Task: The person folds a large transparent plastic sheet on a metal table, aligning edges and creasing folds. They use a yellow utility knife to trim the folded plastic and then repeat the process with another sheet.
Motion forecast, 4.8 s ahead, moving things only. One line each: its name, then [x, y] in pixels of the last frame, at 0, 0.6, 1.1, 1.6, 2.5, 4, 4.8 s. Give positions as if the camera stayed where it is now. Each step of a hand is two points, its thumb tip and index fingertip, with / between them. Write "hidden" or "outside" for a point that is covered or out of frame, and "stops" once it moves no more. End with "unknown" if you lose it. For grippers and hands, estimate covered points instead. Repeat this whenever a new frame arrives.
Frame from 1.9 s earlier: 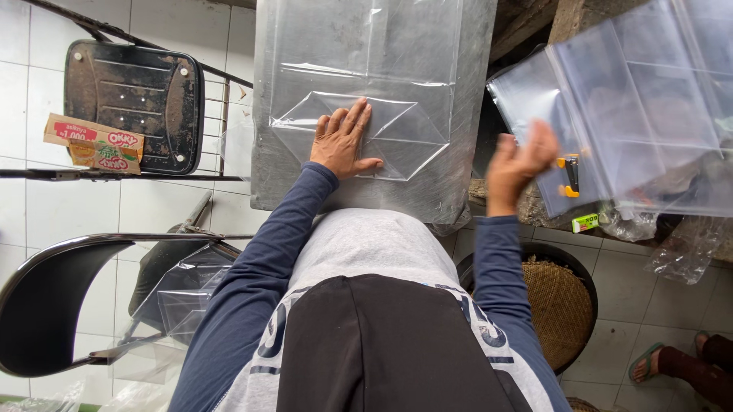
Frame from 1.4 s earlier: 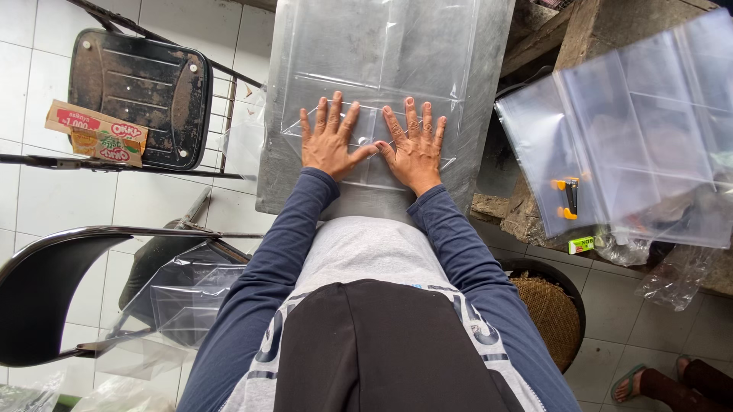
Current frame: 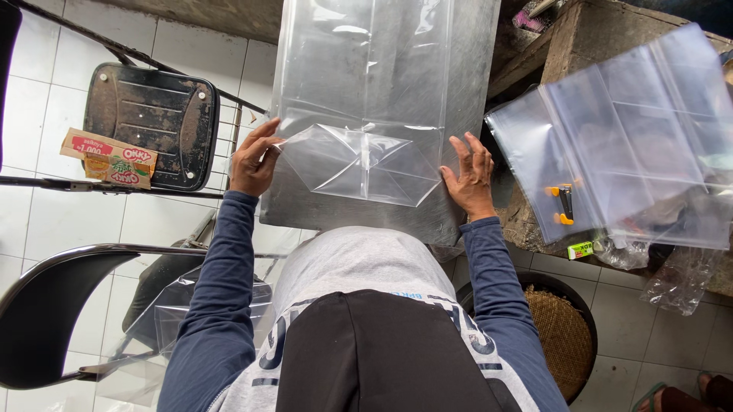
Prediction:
clear plastic bag: [366, 97] [354, 107] [377, 118] [379, 123] [390, 135] [373, 145] [289, 127]
left hand: [282, 148]/[285, 143] [261, 163]/[266, 158] [278, 189]/[282, 150] [283, 166]/[283, 162] [301, 153]/[305, 149] [283, 163]/[268, 162] [259, 155]/[254, 152]
right hand: [443, 171]/[454, 141] [423, 174]/[422, 158] [434, 205]/[438, 179] [442, 177]/[445, 170] [475, 160]/[468, 179] [434, 184]/[448, 197] [436, 183]/[444, 193]

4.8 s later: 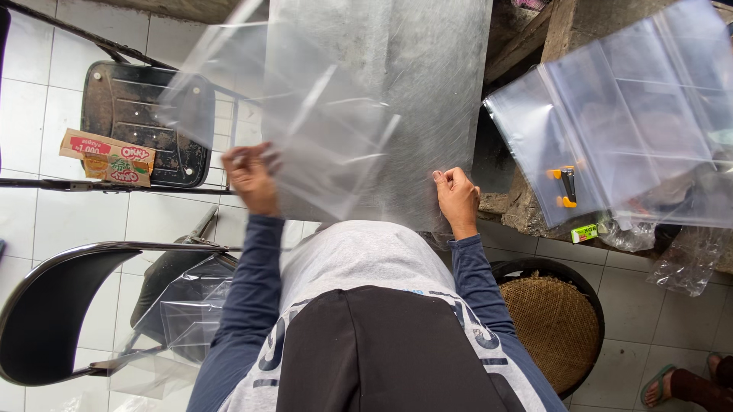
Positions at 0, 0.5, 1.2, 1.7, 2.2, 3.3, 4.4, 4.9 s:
clear plastic bag: [281, 120] [178, 303] [188, 320] [210, 302] [196, 319] stops
clear plastic bag: [645, 114] [645, 114] [645, 114] [645, 114] [654, 127] [662, 127] [401, 68] [405, 89]
left hand: [253, 149]/[248, 147] [152, 314]/[142, 316] [150, 342]/[123, 348] [172, 317]/[132, 323] [173, 247]/[136, 241] [199, 231]/[183, 219] [273, 147]/[277, 137] [411, 145]/[396, 130]
right hand: [434, 173]/[443, 183] [436, 174]/[446, 183] [440, 176]/[450, 184] [507, 170]/[508, 176] [651, 207]/[667, 223] outside [454, 140]/[454, 136] [433, 182]/[435, 180]

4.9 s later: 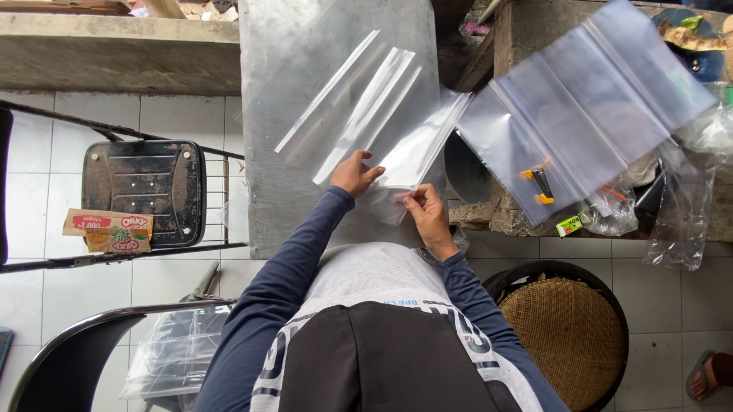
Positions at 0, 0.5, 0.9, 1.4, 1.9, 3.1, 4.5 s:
clear plastic bag: [361, 120] [353, 122] [354, 131] [358, 138] [374, 137] [453, 147] [331, 131]
left hand: [382, 168]/[367, 157] [382, 173]/[363, 173] [391, 195]/[387, 191] [370, 169]/[368, 160] [430, 214]/[437, 195] [413, 275]/[408, 269] [310, 127]/[272, 105]
right hand: [407, 198]/[409, 196] [413, 193]/[411, 194] [405, 193]/[402, 193] [451, 186]/[475, 181] [419, 193]/[403, 176] [373, 25]/[388, 5] [325, 104]/[353, 51]

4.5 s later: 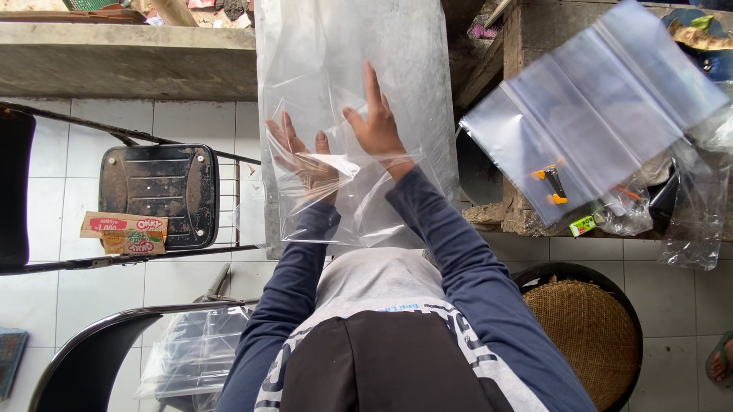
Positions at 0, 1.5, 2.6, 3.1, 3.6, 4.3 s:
clear plastic bag: [344, 132] [367, 141] [363, 132] [364, 130] [362, 134] [358, 133]
left hand: [323, 128]/[286, 106] [373, 205]/[376, 185] [346, 130]/[323, 105] [308, 107]/[277, 93] [287, 85]/[283, 86] [251, 49]/[243, 51]
right hand: [338, 106]/[367, 53] [431, 178]/[420, 163] [375, 145]/[375, 107] [417, 93]/[432, 80] [428, 54]/[430, 58] [441, 35]/[453, 35]

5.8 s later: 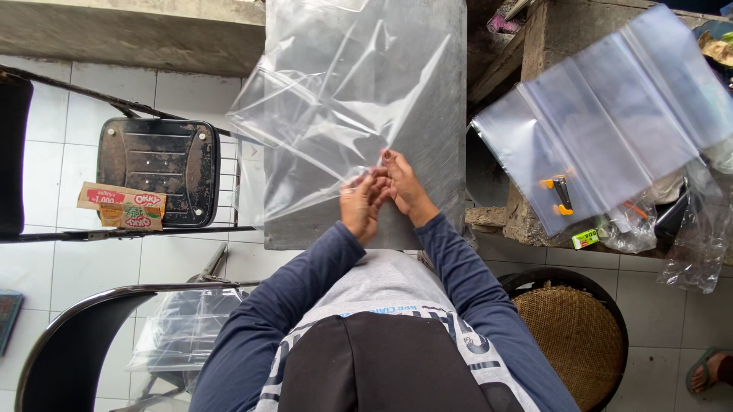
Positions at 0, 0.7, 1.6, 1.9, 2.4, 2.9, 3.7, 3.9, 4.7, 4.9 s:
clear plastic bag: [332, 109] [381, 107] [374, 83] [374, 82] [376, 78] [378, 87] [374, 94] stops
left hand: [371, 176]/[370, 172] [328, 169]/[324, 168] outside/[297, 7] outside [376, 66]/[383, 31] [301, 60]/[298, 66] [304, 78]/[295, 84] [302, 76]/[293, 83] [323, 82]/[319, 82] [363, 74]/[365, 80]
right hand: [388, 155]/[381, 153] [452, 97]/[473, 71] [340, 220]/[325, 191] [341, 220]/[326, 192] [338, 209]/[329, 173] [448, 89]/[464, 90] [441, 105]/[445, 107] [439, 105]/[446, 109] [434, 108]/[450, 100] [395, 117]/[408, 102]

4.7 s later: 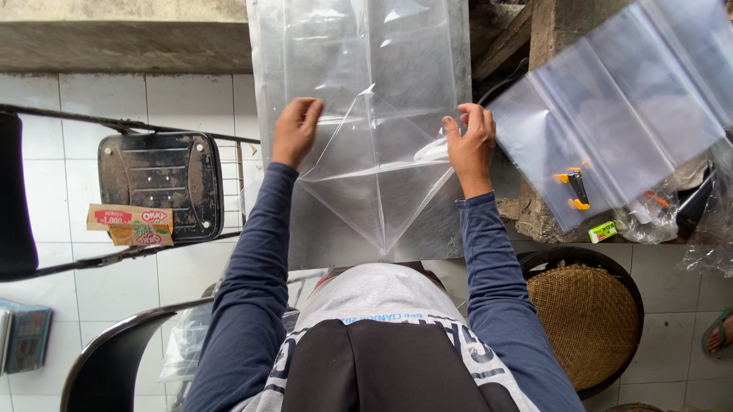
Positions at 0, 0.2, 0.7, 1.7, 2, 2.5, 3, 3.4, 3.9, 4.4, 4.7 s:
clear plastic bag: [372, 103] [372, 108] [377, 109] [375, 112] [376, 113] [378, 113] [379, 117] [377, 120] [382, 120] [372, 105] [371, 105]
left hand: [321, 102]/[317, 101] [363, 91]/[365, 95] [369, 97]/[369, 100] [363, 86]/[359, 76] [383, 88]/[376, 92] [357, 134]/[356, 136] [334, 161]/[328, 165] [320, 178]/[315, 179] [316, 180]/[312, 180] [311, 157]/[305, 156] [311, 154]/[302, 151]
right hand: [441, 122]/[458, 112] [400, 136]/[413, 118] [389, 102]/[393, 107] [386, 112]/[387, 111] [384, 115]/[387, 115] [388, 114]/[393, 115] [401, 128]/[405, 127] [446, 173]/[446, 171] [454, 179]/[458, 180] [448, 145]/[455, 145] [450, 138]/[456, 140]

